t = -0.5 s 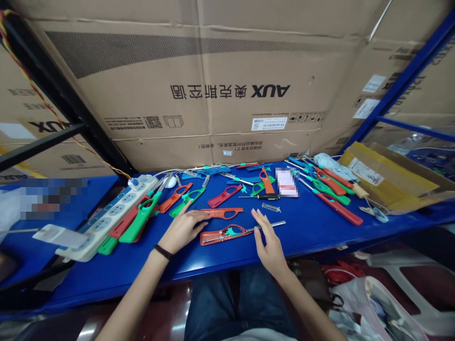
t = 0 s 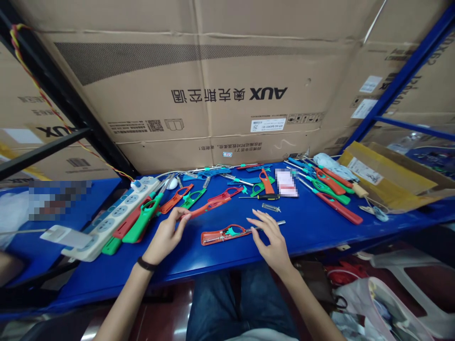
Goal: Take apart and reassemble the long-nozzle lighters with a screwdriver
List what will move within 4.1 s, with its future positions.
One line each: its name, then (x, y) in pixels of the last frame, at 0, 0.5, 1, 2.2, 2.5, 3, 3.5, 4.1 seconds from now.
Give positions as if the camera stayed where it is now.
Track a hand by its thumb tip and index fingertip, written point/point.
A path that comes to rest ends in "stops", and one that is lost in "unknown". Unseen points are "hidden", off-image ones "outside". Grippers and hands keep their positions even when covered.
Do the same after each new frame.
orange lighter casing half: (208, 206) (224, 233) (222, 233) (223, 234) (223, 235) (223, 234) (226, 232) (226, 236)
left hand: (191, 217)/(191, 216) (214, 229)/(216, 229) (215, 243)/(215, 229) (215, 245)/(216, 228) (215, 244)/(216, 227) (213, 244)/(216, 228) (214, 243)/(219, 225) (216, 244)/(217, 233)
right hand: (256, 229)/(248, 219) (239, 239)/(230, 228) (237, 236)/(233, 226) (239, 236)/(237, 234) (239, 237)/(237, 235) (239, 235)/(238, 236) (243, 234)/(240, 235) (240, 237)/(236, 230)

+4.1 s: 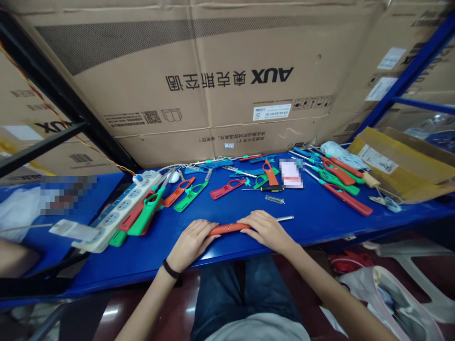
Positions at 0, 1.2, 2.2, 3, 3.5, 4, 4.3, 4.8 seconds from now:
orange long-nozzle lighter: (235, 227) (247, 236) (240, 228) (240, 229) (232, 221) (237, 228) (237, 227) (251, 220)
black and yellow screwdriver: (272, 188) (272, 188) (272, 188) (272, 188) (272, 188) (272, 188) (272, 190) (271, 166)
left hand: (219, 236)/(220, 226) (243, 252)/(242, 257) (235, 249)/(239, 251) (232, 241)/(229, 254) (217, 211)/(209, 233) (217, 221)/(216, 230) (217, 243)/(215, 231) (233, 225)/(231, 217)
right hand: (242, 229)/(238, 223) (237, 227)/(245, 238) (253, 197)/(246, 198) (269, 205)/(269, 197) (281, 199)/(279, 194) (279, 193)/(275, 185) (276, 195)/(276, 189) (271, 168)/(274, 163)

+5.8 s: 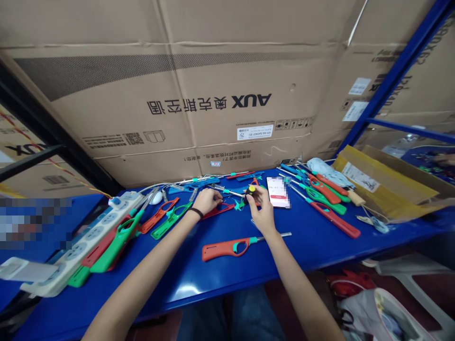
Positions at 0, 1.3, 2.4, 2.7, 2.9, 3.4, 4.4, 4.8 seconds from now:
black and yellow screwdriver: (249, 194) (254, 193) (253, 194) (252, 195) (252, 196) (217, 230) (199, 241) (191, 246)
left hand: (220, 200)/(222, 202) (229, 197)/(229, 199) (204, 249)/(207, 249) (204, 253)/(208, 251) (204, 264)/(208, 257) (209, 267)/(211, 251) (207, 266)/(210, 254) (207, 266)/(209, 255)
right hand: (248, 196)/(250, 187) (251, 196)/(253, 187) (252, 196)/(254, 188) (251, 196)/(254, 188) (251, 197)/(253, 188) (224, 226)/(225, 213) (196, 243)/(204, 228) (185, 241)/(197, 229)

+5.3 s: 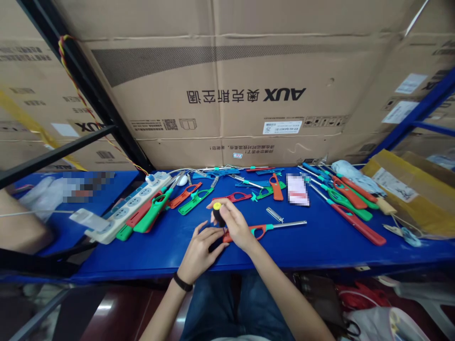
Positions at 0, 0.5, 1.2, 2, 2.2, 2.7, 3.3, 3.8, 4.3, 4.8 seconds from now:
right hand: (218, 209)/(218, 208) (222, 206)/(219, 205) (224, 204)/(215, 208) (227, 205)/(215, 218) (226, 206)/(216, 212) (229, 204)/(216, 211) (222, 216)/(221, 211) (227, 209)/(218, 212) (219, 216)/(218, 212) (220, 217)/(224, 210)

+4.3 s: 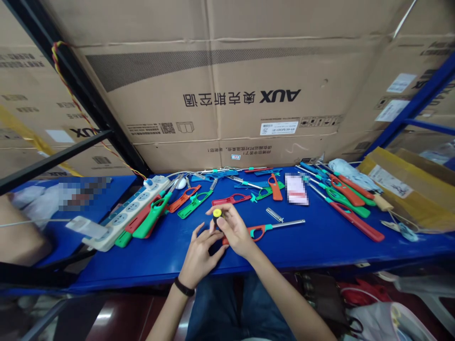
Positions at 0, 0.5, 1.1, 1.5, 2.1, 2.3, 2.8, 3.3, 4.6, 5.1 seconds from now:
orange long-nozzle lighter: (252, 231) (254, 232) (251, 233) (249, 230) (214, 248) (208, 246) (204, 242) (139, 210) (141, 214) (141, 214)
black and yellow screwdriver: (218, 218) (225, 218) (230, 221) (227, 227) (277, 193) (287, 185) (285, 192) (283, 195) hidden hidden
green lighter casing half: (194, 204) (194, 204) (194, 204) (194, 204) (194, 204) (194, 204) (194, 204) (194, 204) (208, 228) (237, 236)
green lighter casing half: (265, 191) (265, 191) (265, 191) (265, 191) (265, 191) (265, 191) (265, 191) (265, 191) (267, 191) (255, 186)
left hand: (225, 244)/(227, 237) (226, 245)/(228, 237) (226, 246)/(228, 239) (227, 247)/(229, 239) (208, 258)/(207, 236) (203, 254)/(204, 243) (201, 252)/(198, 241) (143, 212)/(128, 219) (200, 241)/(199, 240) (223, 248)/(229, 245)
right hand: (219, 219)/(218, 215) (220, 220)/(224, 213) (224, 226)/(226, 219) (213, 229)/(231, 226) (283, 180)/(291, 186) (280, 179)/(283, 178) (276, 188)/(278, 185) (272, 191)/(274, 189) (266, 201)/(261, 197) (253, 189)/(253, 189)

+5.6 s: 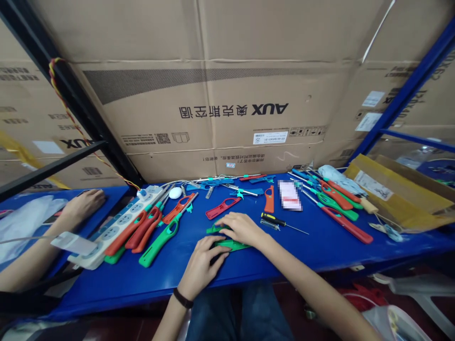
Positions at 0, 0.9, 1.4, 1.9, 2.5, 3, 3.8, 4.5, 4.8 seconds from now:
green lighter casing half: (232, 245) (229, 232) (228, 232) (228, 232) (228, 232) (230, 225) (236, 230) (236, 230) (228, 240)
green lighter casing half: (219, 229) (223, 217) stops
metal lighter nozzle with wires: hidden hidden hidden hidden hidden hidden (256, 185) (291, 224) (289, 229)
left hand: (226, 253)/(232, 251) (218, 235)/(218, 234) (233, 185)/(232, 182) (235, 186)/(236, 182) unknown
right hand: (221, 229)/(217, 226) (245, 243)/(239, 238) (250, 237)/(244, 227) (251, 236)/(244, 228) (251, 235)/(244, 227) (252, 235)/(244, 228) (252, 218)/(246, 214) (275, 222)/(274, 220) (274, 225)/(274, 225)

